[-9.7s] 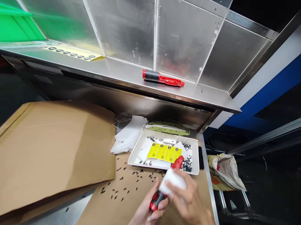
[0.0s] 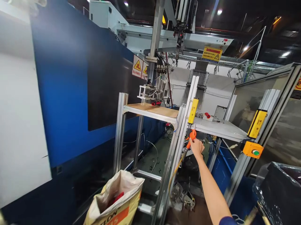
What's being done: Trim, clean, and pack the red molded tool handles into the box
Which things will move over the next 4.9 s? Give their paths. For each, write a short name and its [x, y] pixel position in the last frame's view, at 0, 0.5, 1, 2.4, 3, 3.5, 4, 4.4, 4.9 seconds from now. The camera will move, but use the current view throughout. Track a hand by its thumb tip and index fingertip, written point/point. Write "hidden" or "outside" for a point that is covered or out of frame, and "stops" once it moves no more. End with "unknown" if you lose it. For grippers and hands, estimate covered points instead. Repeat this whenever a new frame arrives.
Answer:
orange air blow gun: [192, 137] [229, 158] outside [208, 211] outside [197, 223] [198, 171] [201, 129] [194, 137]
right hand: [191, 140]/[193, 140] [228, 163]/[222, 154] outside [217, 222]/[209, 220] outside outside [201, 175]/[198, 173] [199, 132]/[199, 130] [191, 138]/[192, 137]

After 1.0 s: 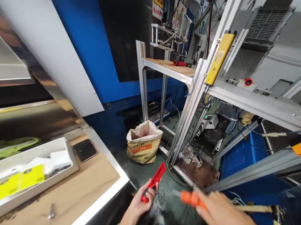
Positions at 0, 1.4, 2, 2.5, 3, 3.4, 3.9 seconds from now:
red tool handle with black grip: [153, 182] [147, 181] [149, 192] [152, 185] [144, 180] [149, 175] [144, 175]
orange air blow gun: [193, 200] [191, 181] [178, 206] [176, 182] [197, 142] [221, 97] [208, 105]
left hand: [152, 181]/[156, 180] [149, 189]/[145, 183] [149, 190]/[151, 181] [152, 192]/[154, 187] [144, 188]/[145, 180] [141, 177]/[149, 169] [141, 175]/[142, 169]
right hand: [201, 207]/[196, 203] [194, 195]/[189, 187] [186, 203]/[181, 196] [181, 195]/[179, 189] [198, 148]/[196, 144] [217, 99]/[218, 98] [204, 106]/[206, 106]

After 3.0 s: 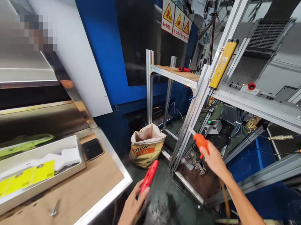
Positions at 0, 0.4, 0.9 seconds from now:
red tool handle with black grip: [148, 179] [154, 173] [149, 173]
orange air blow gun: [201, 143] [225, 99] [213, 108]
left hand: [148, 186]/[149, 180] [147, 174]/[154, 168] [146, 173]/[147, 167]
right hand: [203, 149]/[201, 145] [221, 101]/[222, 100] [208, 108]/[211, 108]

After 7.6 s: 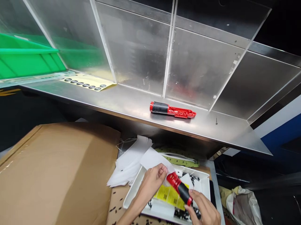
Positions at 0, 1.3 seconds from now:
red tool handle with black grip: [182, 190] outside
white protective sleeve: [155, 161] outside
left hand: [166, 171]/[167, 176] outside
right hand: [187, 204]/[187, 194] outside

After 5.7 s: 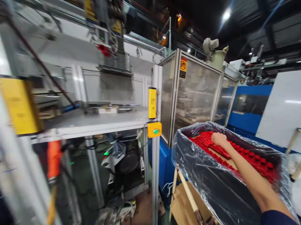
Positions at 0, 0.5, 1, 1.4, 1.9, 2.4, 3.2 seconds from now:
all-red molded handle: hidden [220, 149] [215, 148] [177, 141] [132, 141] [131, 149] [132, 150]

